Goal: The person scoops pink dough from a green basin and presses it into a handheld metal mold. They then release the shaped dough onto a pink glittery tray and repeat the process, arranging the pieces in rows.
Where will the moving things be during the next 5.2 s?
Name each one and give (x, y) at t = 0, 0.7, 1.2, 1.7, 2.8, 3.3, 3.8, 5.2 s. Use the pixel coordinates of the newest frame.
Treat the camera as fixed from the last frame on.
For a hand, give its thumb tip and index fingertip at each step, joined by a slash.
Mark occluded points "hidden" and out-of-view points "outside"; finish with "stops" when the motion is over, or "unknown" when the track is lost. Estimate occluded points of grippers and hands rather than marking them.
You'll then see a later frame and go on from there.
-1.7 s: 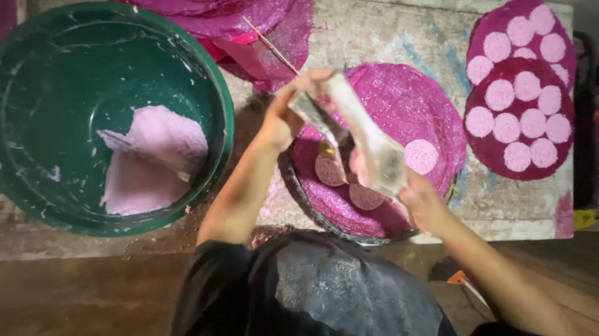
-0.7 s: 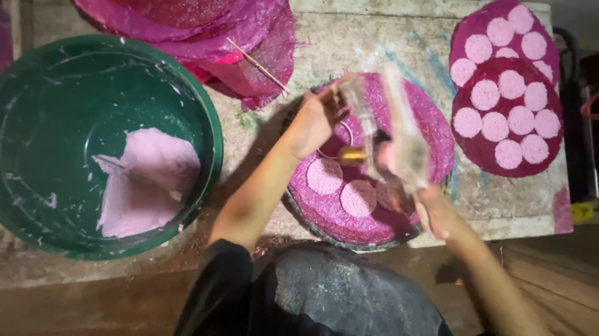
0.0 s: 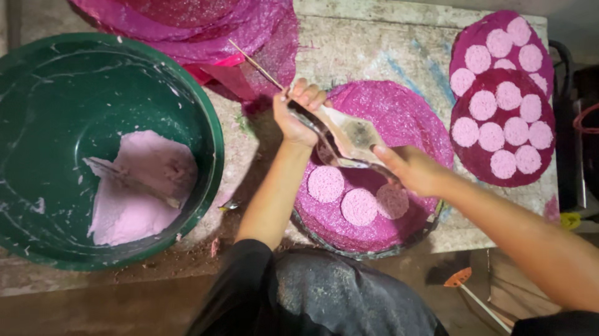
handheld dough press with brass nozzle: (346, 140) (346, 137) (354, 124) (455, 155) (320, 273) outside (78, 245) (110, 199)
thin white ring mold: (334, 148) (334, 148) (334, 148) (332, 145) (362, 164) stops
wooden-handled dough knife: (140, 187) (140, 187) (140, 187) (140, 187) (140, 187) (140, 187) (140, 187) (205, 166)
left hand: (285, 87)/(295, 96) (290, 78)/(300, 89) (292, 62)/(303, 77) (342, 161)/(325, 111) (315, 289)/(335, 262) outside/(190, 325) (99, 288)/(114, 258) (124, 229)/(125, 219)
right hand: (378, 148)/(384, 175) (378, 144)/(380, 170) (379, 134)/(381, 143) (471, 197)/(431, 163) (353, 310)/(367, 259) outside (100, 191)/(46, 194) (224, 176)/(204, 164)

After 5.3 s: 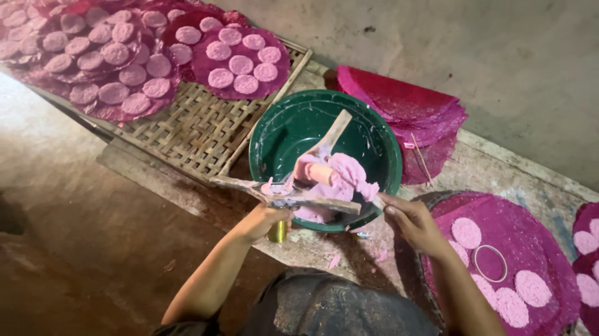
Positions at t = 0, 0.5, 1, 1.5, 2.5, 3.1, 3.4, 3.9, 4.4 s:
handheld dough press with brass nozzle: (295, 189) (263, 160) (309, 200) (284, 157) (291, 177) (277, 154) (285, 144) (280, 144) (288, 149)
wooden-handled dough knife: (374, 197) (361, 208) (333, 214) (321, 201) (343, 189) (337, 168) (322, 198) (365, 162) (354, 142)
left hand: (290, 213)/(293, 207) (277, 173)/(268, 152) (318, 210)/(320, 175) (293, 166)/(280, 140) (303, 191)/(296, 161) (293, 165)/(286, 144) (296, 155)/(281, 128) (286, 168)/(287, 146) (298, 180)/(303, 153)
right hand: (387, 210)/(376, 195) (375, 217)/(364, 205) (350, 221)/(337, 205) (339, 221)/(329, 199) (385, 206)/(375, 194) (381, 193)/(361, 164) (341, 206)/(332, 191) (376, 176)/(370, 158) (367, 162)/(363, 139)

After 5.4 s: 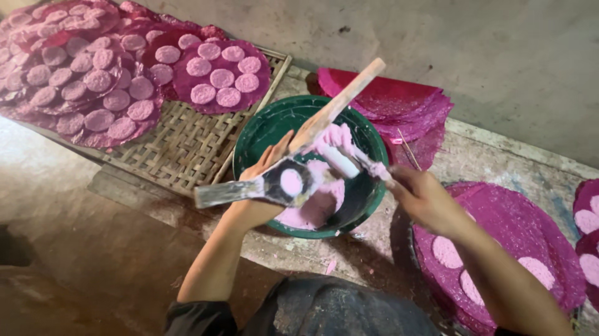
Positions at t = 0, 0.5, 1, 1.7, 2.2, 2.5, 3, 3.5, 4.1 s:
handheld dough press with brass nozzle: (295, 173) (294, 159) (302, 165) (236, 162) (356, 217) (398, 232) (269, 212) (342, 219) (513, 302)
wooden-handled dough knife: (370, 165) (350, 151) (346, 160) (359, 128) (337, 202) stops
left hand: (303, 190)/(298, 150) (316, 176)/(298, 133) (322, 184)/(290, 139) (260, 183)/(245, 156) (342, 250)/(358, 233) (399, 270)/(398, 265) (297, 237)/(288, 216) (338, 255)/(346, 236) (479, 304)/(493, 291)
right hand: (388, 183)/(380, 178) (380, 172)/(366, 150) (365, 173)/(364, 162) (375, 156)/(372, 146) (424, 197)/(431, 165) (427, 227)/(438, 212) (356, 183)/(352, 173) (411, 178)/(381, 135) outside

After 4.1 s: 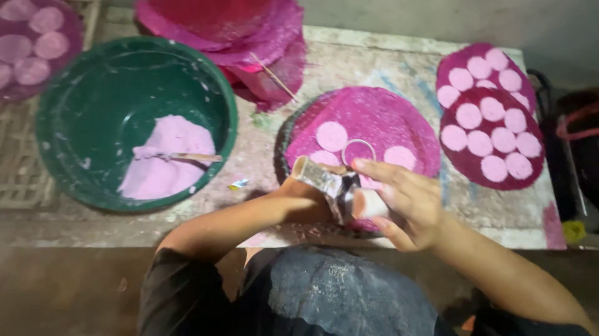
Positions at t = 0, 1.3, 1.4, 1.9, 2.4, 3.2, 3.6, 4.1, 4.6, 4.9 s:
handheld dough press with brass nozzle: (346, 194) (398, 178) (398, 161) (372, 150) (375, 140) (379, 142) (412, 135) (484, 166) (465, 166) (409, 141)
thin white ring mold: (358, 155) (358, 155) (358, 155) (358, 155) (358, 155) (358, 155) (359, 158) (366, 148) (377, 140) (378, 140)
left hand: (342, 203)/(352, 188) (326, 107)/(368, 94) (335, 96)/(357, 94) (311, 102)/(319, 105) (321, 84)/(330, 90) (329, 87)/(338, 91) (356, 151)/(345, 125) (368, 171)/(357, 122) (397, 147)/(378, 108) (372, 75)/(383, 84)
right hand: (381, 215)/(384, 189) (430, 184)/(399, 201) (434, 168)/(405, 194) (398, 155)/(402, 195) (398, 152)/(402, 177) (402, 153)/(401, 177) (437, 168)/(408, 172) (494, 201)/(456, 182) (477, 200)/(440, 202) (432, 152)/(421, 178)

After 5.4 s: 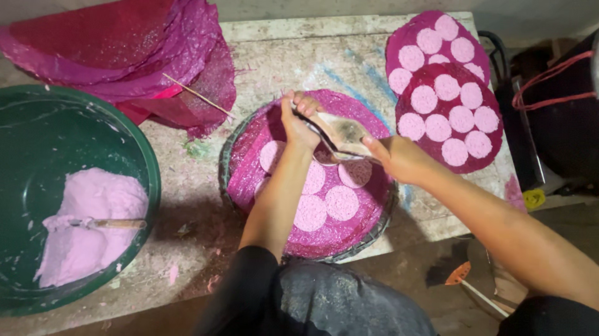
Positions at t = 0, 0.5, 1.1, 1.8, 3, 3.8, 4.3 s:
handheld dough press with brass nozzle: (341, 138) (327, 134) (451, 97) (434, 198) (48, 259) outside outside
thin white ring mold: (328, 151) (328, 151) (331, 145) hidden (286, 169) stops
wooden-handled dough knife: (105, 224) (105, 224) (105, 224) (105, 224) (105, 224) (103, 178) (82, 226)
left hand: (287, 84)/(294, 100) (279, 78)/(284, 91) (345, 147)/(359, 123) (378, 212)/(395, 166) (63, 294)/(80, 276) (9, 236)/outside outside
right hand: (365, 139)/(381, 167) (351, 140)/(355, 153) (498, 139)/(457, 150) (446, 240)/(443, 215) (32, 224)/outside (130, 182)/(127, 177) (116, 220)/(98, 215)

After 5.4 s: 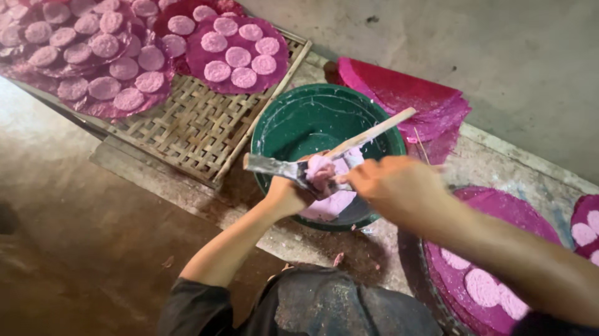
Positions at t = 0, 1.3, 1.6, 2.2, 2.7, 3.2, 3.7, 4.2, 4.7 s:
handheld dough press with brass nozzle: (316, 170) (289, 165) (303, 165) (284, 138) (285, 132) (368, 189) (470, 311) (533, 302) outside
wooden-handled dough knife: (344, 179) (340, 166) (331, 175) (315, 176) (317, 167) (325, 178) (332, 189) stops
round tray lined with pink glittery mesh: (498, 263) (498, 263) (498, 263) (498, 263) (498, 263) (498, 263) (498, 263) (498, 263) (474, 266)
left hand: (322, 184)/(323, 175) (296, 163)/(289, 132) (317, 180)/(309, 143) (294, 141)/(273, 114) (292, 135)/(259, 101) (358, 218)/(361, 204) (444, 296)/(446, 278) (498, 294)/(520, 280) (420, 223)/(421, 212)
right hand: (375, 184)/(369, 180) (394, 187)/(393, 178) (357, 185)/(351, 175) (327, 194)/(320, 169) (331, 187)/(328, 171) (451, 176)/(443, 129) outside outside/(508, 316) outside

